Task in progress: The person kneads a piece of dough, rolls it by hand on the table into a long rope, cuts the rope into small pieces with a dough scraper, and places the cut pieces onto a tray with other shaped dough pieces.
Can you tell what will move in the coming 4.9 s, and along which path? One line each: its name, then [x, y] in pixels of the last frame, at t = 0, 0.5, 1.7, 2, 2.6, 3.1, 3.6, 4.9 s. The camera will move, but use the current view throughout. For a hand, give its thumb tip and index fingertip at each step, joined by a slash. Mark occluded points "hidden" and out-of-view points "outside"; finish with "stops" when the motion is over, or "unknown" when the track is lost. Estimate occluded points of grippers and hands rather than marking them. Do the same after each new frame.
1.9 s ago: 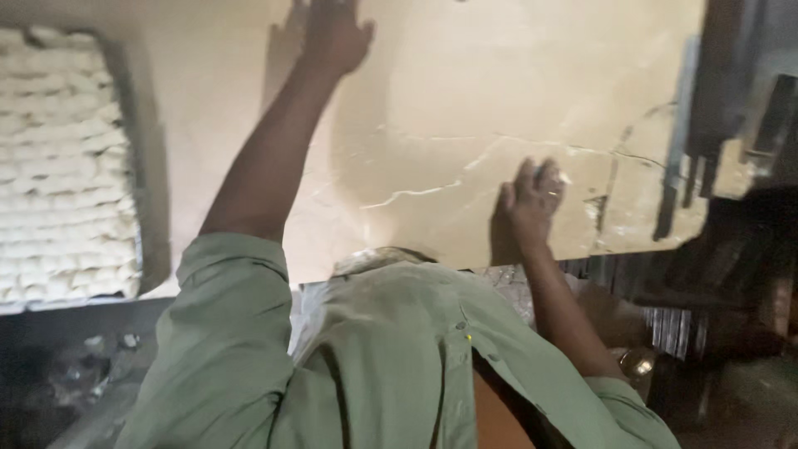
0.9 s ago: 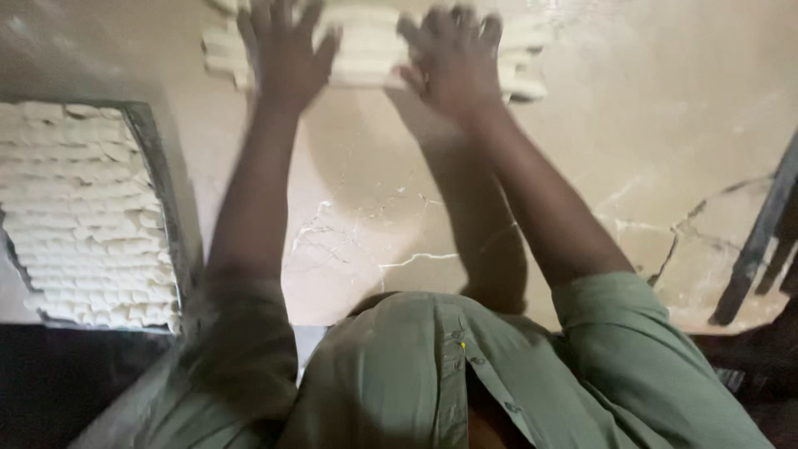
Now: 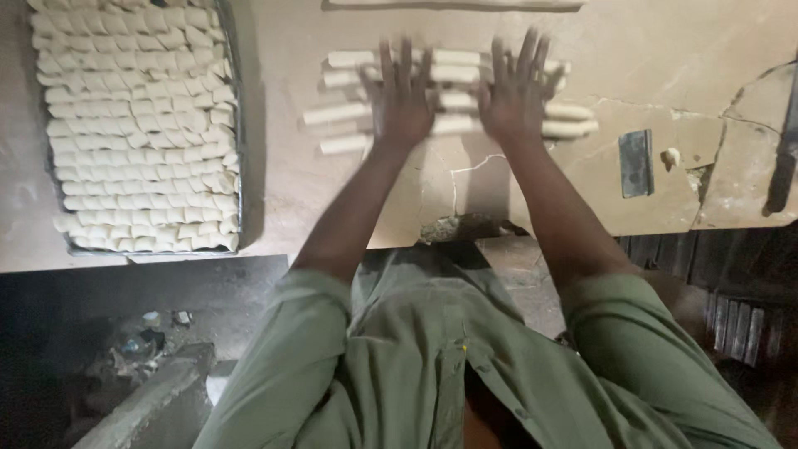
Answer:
metal dough scraper: [636, 163] [636, 163] [636, 163] [636, 163] [636, 163] [636, 163] [636, 163] [322, 176]
dough rope: [456, 125] [459, 194] [469, 129] [454, 187] [459, 142] [456, 177] [456, 176] [436, 181]
dough rope: [454, 101] [482, 62] stops
dough rope: [449, 75] [521, 57] stops
dough rope: [449, 57] [538, 49] stops
left hand: [450, 83]/[437, 29] [432, 239]/[430, 197] [337, 110]/[310, 68] [370, 220]/[339, 193] [423, 130]/[420, 87] [388, 163]/[381, 126] [340, 188]/[321, 155] [317, 192]/[315, 175]
right hand: [469, 69]/[491, 23] [423, 227]/[431, 189] [503, 108]/[523, 73] [491, 216]/[500, 182] [540, 109]/[571, 75] [552, 167]/[569, 143] [542, 198]/[560, 160] [345, 207]/[345, 157]

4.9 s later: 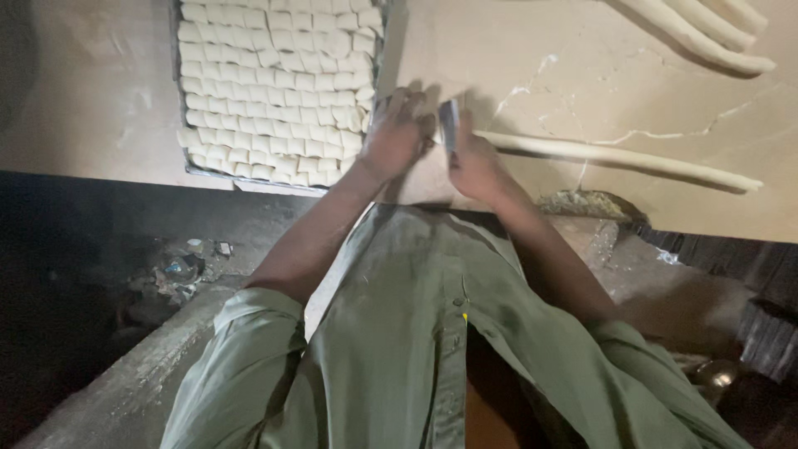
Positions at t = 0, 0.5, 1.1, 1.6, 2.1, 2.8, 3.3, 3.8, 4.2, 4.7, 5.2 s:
metal dough scraper: [449, 127] [488, 130] [558, 138] [600, 147] [633, 154] [694, 167] [736, 176] [768, 181] [766, 196] hidden hidden
dough rope: [580, 151] [582, 151] [591, 152] [590, 151] [596, 153] [593, 151] [599, 149] [610, 150] [611, 150] [603, 145] [603, 145]
left hand: [429, 144]/[431, 125] [460, 150]/[467, 122] [499, 155]/[509, 126] [536, 163]/[549, 125] [571, 169]/[587, 132] [614, 176]/[622, 149] [651, 183]/[664, 155] [688, 185]/[697, 162] [705, 196]/[728, 167] [770, 134]/[775, 117] outside
right hand: [457, 164]/[469, 110] [492, 158]/[507, 121] [538, 162]/[557, 124] [579, 165]/[600, 133] [613, 175]/[634, 146] [663, 181]/[682, 156] [698, 186]/[721, 165] [726, 194]/[755, 173] [745, 199]/[763, 201] outside outside

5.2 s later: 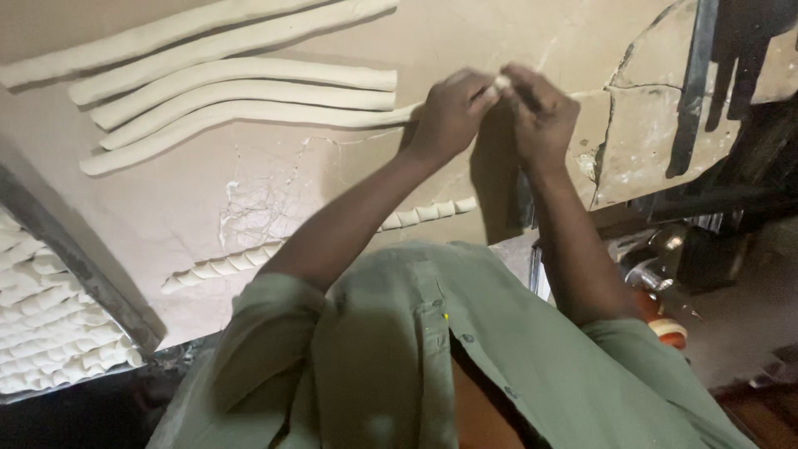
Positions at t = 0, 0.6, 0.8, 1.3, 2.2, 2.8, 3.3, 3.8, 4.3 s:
dough rope: [324, 238] [324, 238] [324, 238] [316, 227] outside [417, 196] [287, 205] outside hidden
small dough lump: [503, 84] [506, 16] [487, 41] [443, 97] stops
left hand: [496, 93]/[494, 82] [392, 95]/[394, 75] [200, 153]/[189, 135] [242, 255]/[195, 230] [3, 271]/outside [351, 240]/[339, 202] [283, 221]/[263, 197] [18, 270]/outside [155, 190]/[100, 145]
right hand: [505, 85]/[509, 68] [491, 56]/[500, 15] [484, 66]/[508, 9] [350, 167]/[355, 127] [64, 268]/[22, 229] [388, 224]/[390, 207] [297, 217]/[279, 206] [79, 262]/[26, 249] [255, 180]/[247, 135]

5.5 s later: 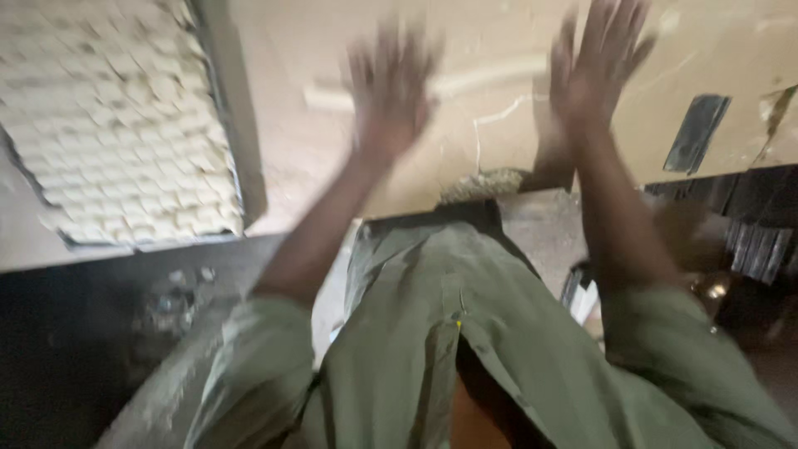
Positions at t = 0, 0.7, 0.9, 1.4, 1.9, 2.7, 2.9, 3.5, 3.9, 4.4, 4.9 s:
metal dough scraper: [697, 133] [697, 133] [697, 133] [697, 133] [682, 127] [327, 138] [327, 131] [395, 121] [430, 120] [478, 119] [526, 111]
dough rope: [480, 76] [482, 106] [500, 143] [510, 53] [477, 136] [464, 127] [449, 128] [464, 126] [465, 124] [463, 121] [478, 120]
left hand: [440, 98]/[438, 39] [378, 122]/[382, 71] [378, 185]/[381, 141] [324, 38]/outside [415, 172]/[395, 134] [313, 148]/[307, 127] [316, 143]/[313, 131] [365, 145]/[363, 110] [398, 144]/[395, 118] [435, 136]/[439, 106] [475, 131]/[479, 100]
right hand: [556, 34]/outside [517, 76]/[553, 40] [537, 150]/[563, 114] [606, 23]/outside [650, 152]/[684, 146] [349, 168]/[345, 123] [349, 152]/[345, 109] [407, 139]/[413, 100] [438, 140]/[447, 93] [478, 140]/[488, 97] [519, 132]/[534, 88]

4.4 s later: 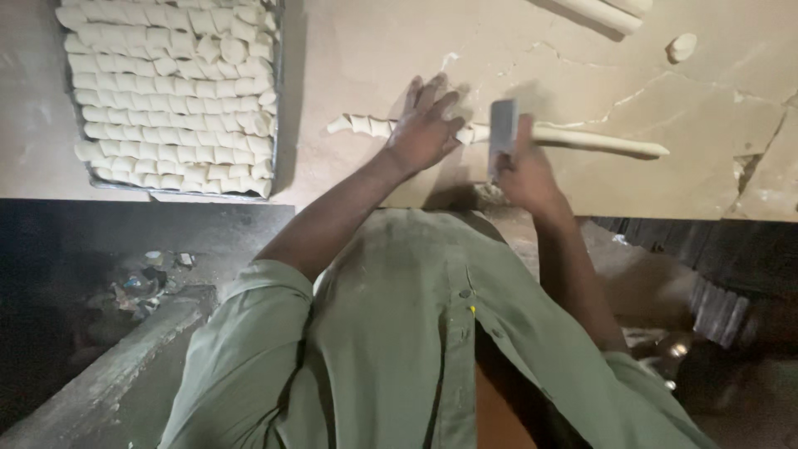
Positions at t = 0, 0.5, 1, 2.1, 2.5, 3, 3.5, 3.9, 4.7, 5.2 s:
metal dough scraper: [503, 136] [543, 136] [585, 142] [669, 159] [644, 145] [692, 125] stops
dough rope: [493, 132] [496, 135] [489, 136] [495, 133] [468, 132] [505, 134] [427, 107] [188, 72] [593, 141] [568, 131]
left hand: [459, 147]/[467, 121] [495, 148]/[503, 122] [530, 154]/[534, 130] [597, 158]/[608, 131] [621, 162]/[626, 144] [377, 129]/[361, 91] [403, 126]/[409, 96] [199, 96]/[169, 43] [474, 159]/[480, 114] [550, 139]/[565, 108]
right hand: [496, 157]/[511, 121] [533, 156]/[551, 120] [569, 159]/[590, 128] [643, 174]/[683, 147] [629, 158]/[659, 137] [601, 116]/[627, 102] [423, 125]/[425, 98] [255, 127]/[235, 84] [498, 175]/[507, 152] [577, 147]/[577, 126]

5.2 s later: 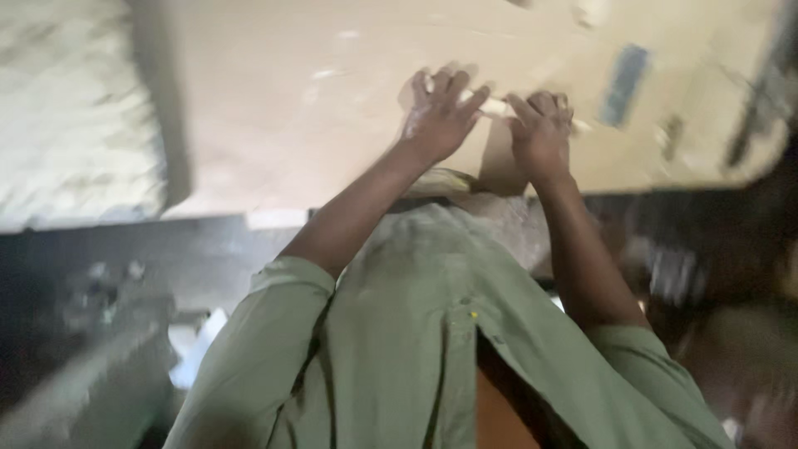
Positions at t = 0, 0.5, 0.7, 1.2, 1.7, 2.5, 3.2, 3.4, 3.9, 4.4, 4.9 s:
metal dough scraper: [623, 86] [623, 86] [623, 86] [623, 86] [623, 86] [620, 65] [609, 96] [639, 91] [659, 75] stops
dough rope: [496, 107] [66, 101] [40, 73] hidden hidden hidden hidden hidden hidden hidden hidden
dough rope: [413, 37] [413, 37] [413, 37] [413, 37] [413, 37] [413, 37] [413, 37] [413, 37] [413, 37] [406, 46] [380, 31]
small dough offcut: hidden [558, 125] [558, 125] [558, 125] [581, 125] [588, 105] [589, 77] hidden hidden hidden hidden
left hand: [481, 117]/[492, 82] [117, 125]/[69, 79] [91, 106]/[16, 47] [255, 46]/outside [388, 105]/[374, 54] [571, 117]/[574, 100] [559, 95]/[563, 79] [568, 33]/[578, 11] [576, 36]/[589, 3] [202, 49]/[180, 16] outside
right hand: [511, 123]/[508, 100] [141, 117]/[110, 80] [176, 81]/[150, 49] [386, 69]/[396, 15] [577, 130]/[587, 114] [603, 76]/[630, 69] [603, 105]/[612, 84] [638, 98]/[659, 86] [599, 65]/[621, 43] [503, 104]/[521, 85] [458, 51]/[484, 5]

